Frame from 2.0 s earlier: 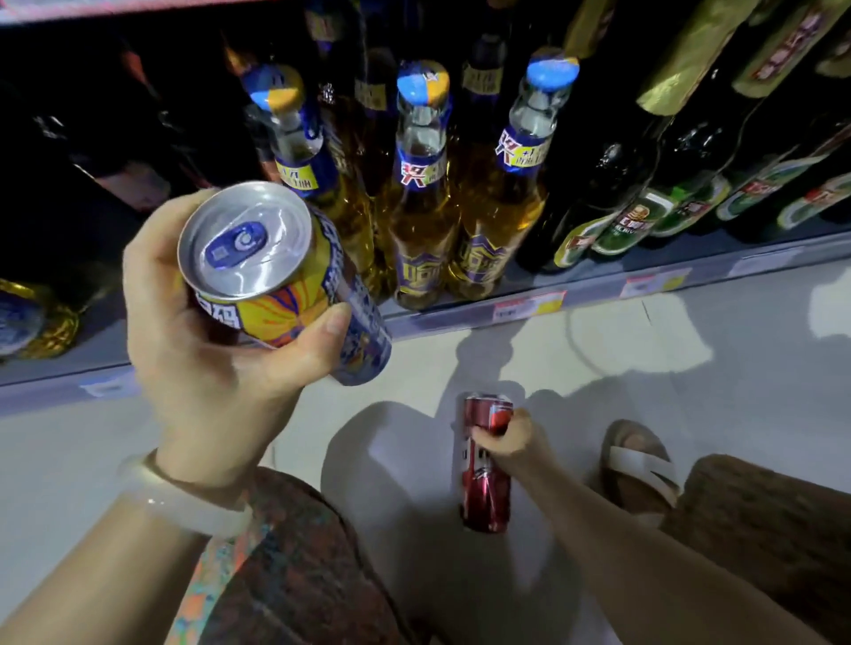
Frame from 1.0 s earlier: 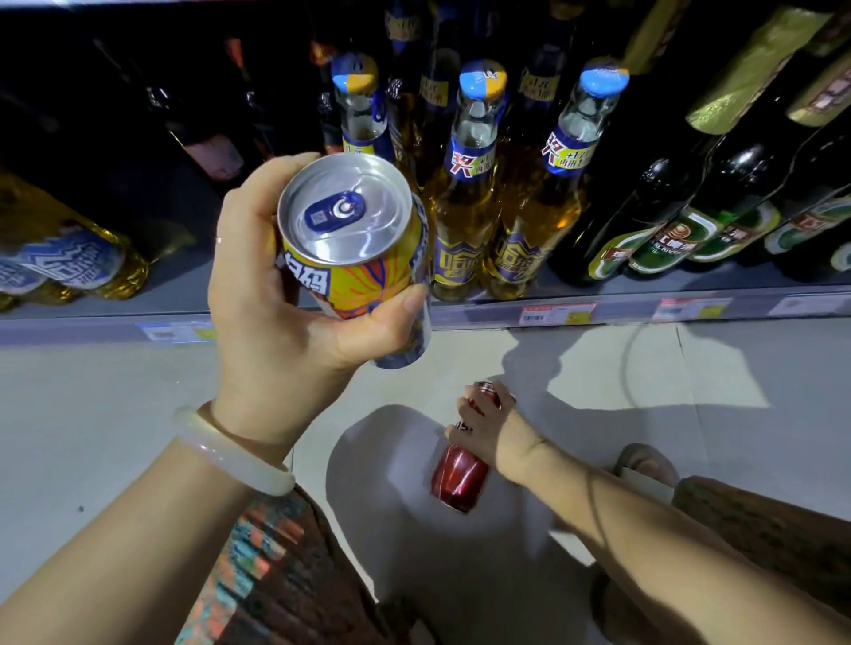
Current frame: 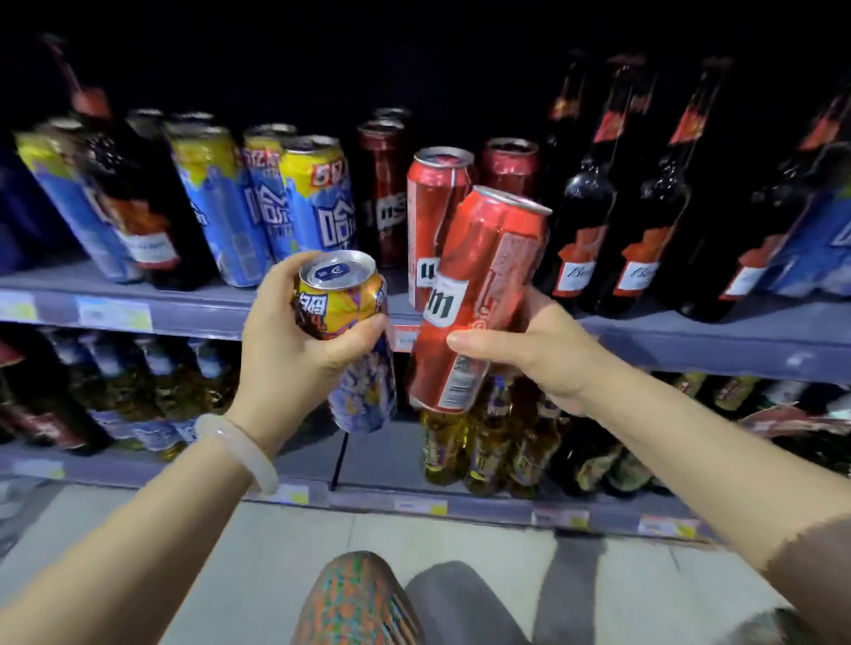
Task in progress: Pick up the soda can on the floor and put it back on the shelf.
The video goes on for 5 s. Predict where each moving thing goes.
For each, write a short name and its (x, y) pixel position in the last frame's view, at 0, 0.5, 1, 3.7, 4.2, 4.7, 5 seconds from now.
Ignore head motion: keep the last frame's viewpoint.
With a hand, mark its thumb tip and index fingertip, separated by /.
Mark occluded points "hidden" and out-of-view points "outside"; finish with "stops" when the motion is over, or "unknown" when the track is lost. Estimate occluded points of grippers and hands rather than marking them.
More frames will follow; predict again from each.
red Wusu can: (476, 303) (524, 224) (500, 238) (452, 218) stops
dark blue and yellow SuperX can: (348, 342) (338, 293) (374, 350) hidden hidden hidden hidden
left hand: (382, 318)/(333, 260) (360, 251)/(309, 202) (399, 311)/(347, 264) unknown
right hand: (444, 360)/(453, 297) (487, 253)/(515, 206) (461, 262)/(506, 230) unknown

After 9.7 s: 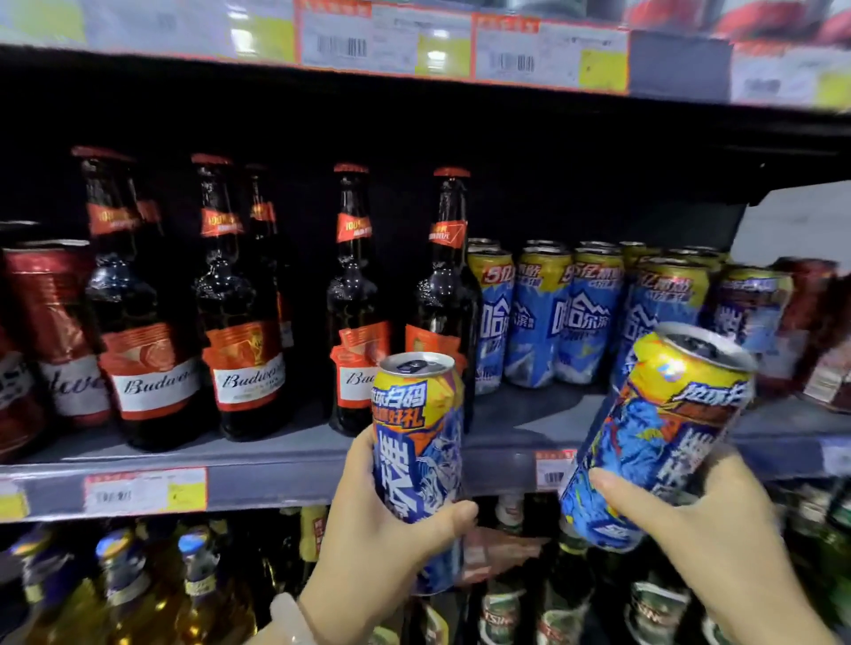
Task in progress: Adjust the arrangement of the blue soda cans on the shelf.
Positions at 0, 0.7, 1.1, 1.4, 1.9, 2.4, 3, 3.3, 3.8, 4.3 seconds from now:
dark blue and yellow SuperX can: (420, 472) outside outside outside outside outside stops
dark blue and yellow SuperX can: (652, 436) outside outside outside outside outside stops
left hand: (484, 521)/(421, 420) outside outside outside outside outside outside outside outside outside
right hand: (593, 474)/(642, 428) outside outside outside outside outside outside outside outside outside

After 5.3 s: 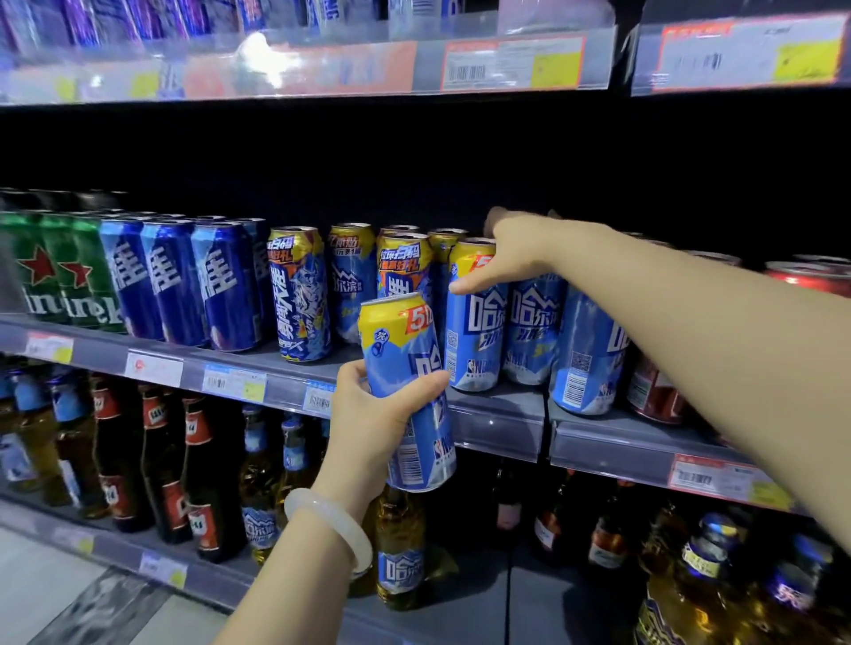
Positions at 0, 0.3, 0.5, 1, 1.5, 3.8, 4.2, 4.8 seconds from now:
light blue and yellow Harbin can: (410, 392) (400, 413) (382, 416) (548, 457) outside outside stops
light blue and yellow Harbin can: (476, 315) (477, 316) (471, 286) (684, 423) outside outside stops
left hand: (449, 380)/(398, 361) (442, 403)/(386, 380) (422, 409)/(372, 383) (602, 477)/(544, 416) outside outside unknown
right hand: (448, 286)/(489, 230) (448, 291)/(489, 249) (448, 275)/(484, 206) (662, 389)/(701, 311) outside outside unknown

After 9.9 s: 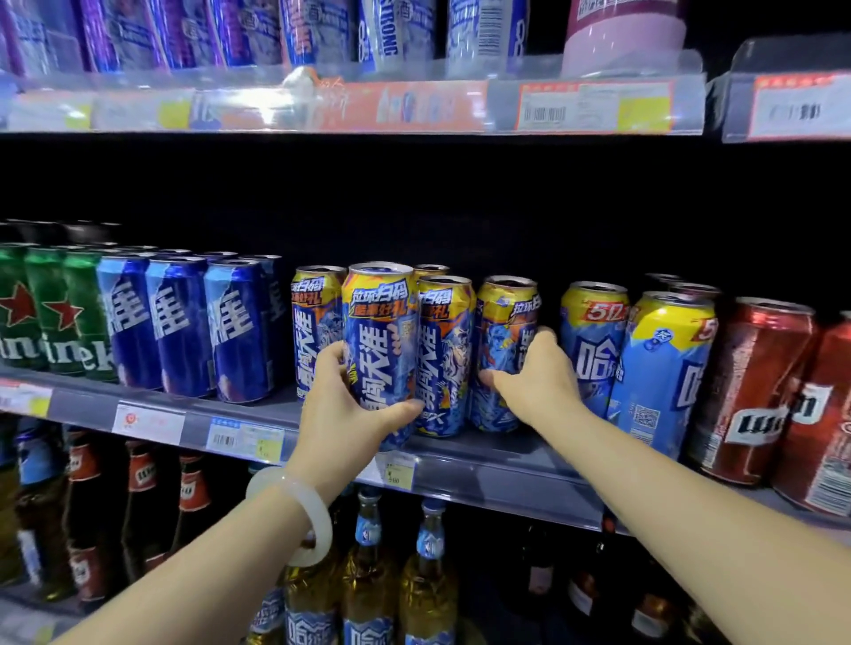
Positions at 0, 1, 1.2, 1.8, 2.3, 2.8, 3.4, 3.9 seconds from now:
dark blue and yellow SuperX can: (504, 354) (480, 355) (480, 355) (480, 355) (480, 355) (480, 355) (480, 355) hidden
light blue and yellow Harbin can: (592, 348) (592, 348) (585, 363) (550, 362) (436, 489) (452, 501) outside outside
light blue and yellow Harbin can: (661, 376) (661, 376) (661, 376) (661, 376) (657, 381) (626, 381) outside hidden
left hand: (421, 403)/(372, 353) (393, 396)/(337, 349) (408, 395)/(353, 347) (616, 448)/(518, 342) (507, 514)/(455, 463) (523, 526)/(467, 470) outside unknown
right hand: (480, 366)/(522, 345) (521, 366)/(523, 349) (569, 305)/(596, 260) (545, 351)/(562, 277) (616, 408)/(666, 388) (584, 411)/(665, 398) outside unknown

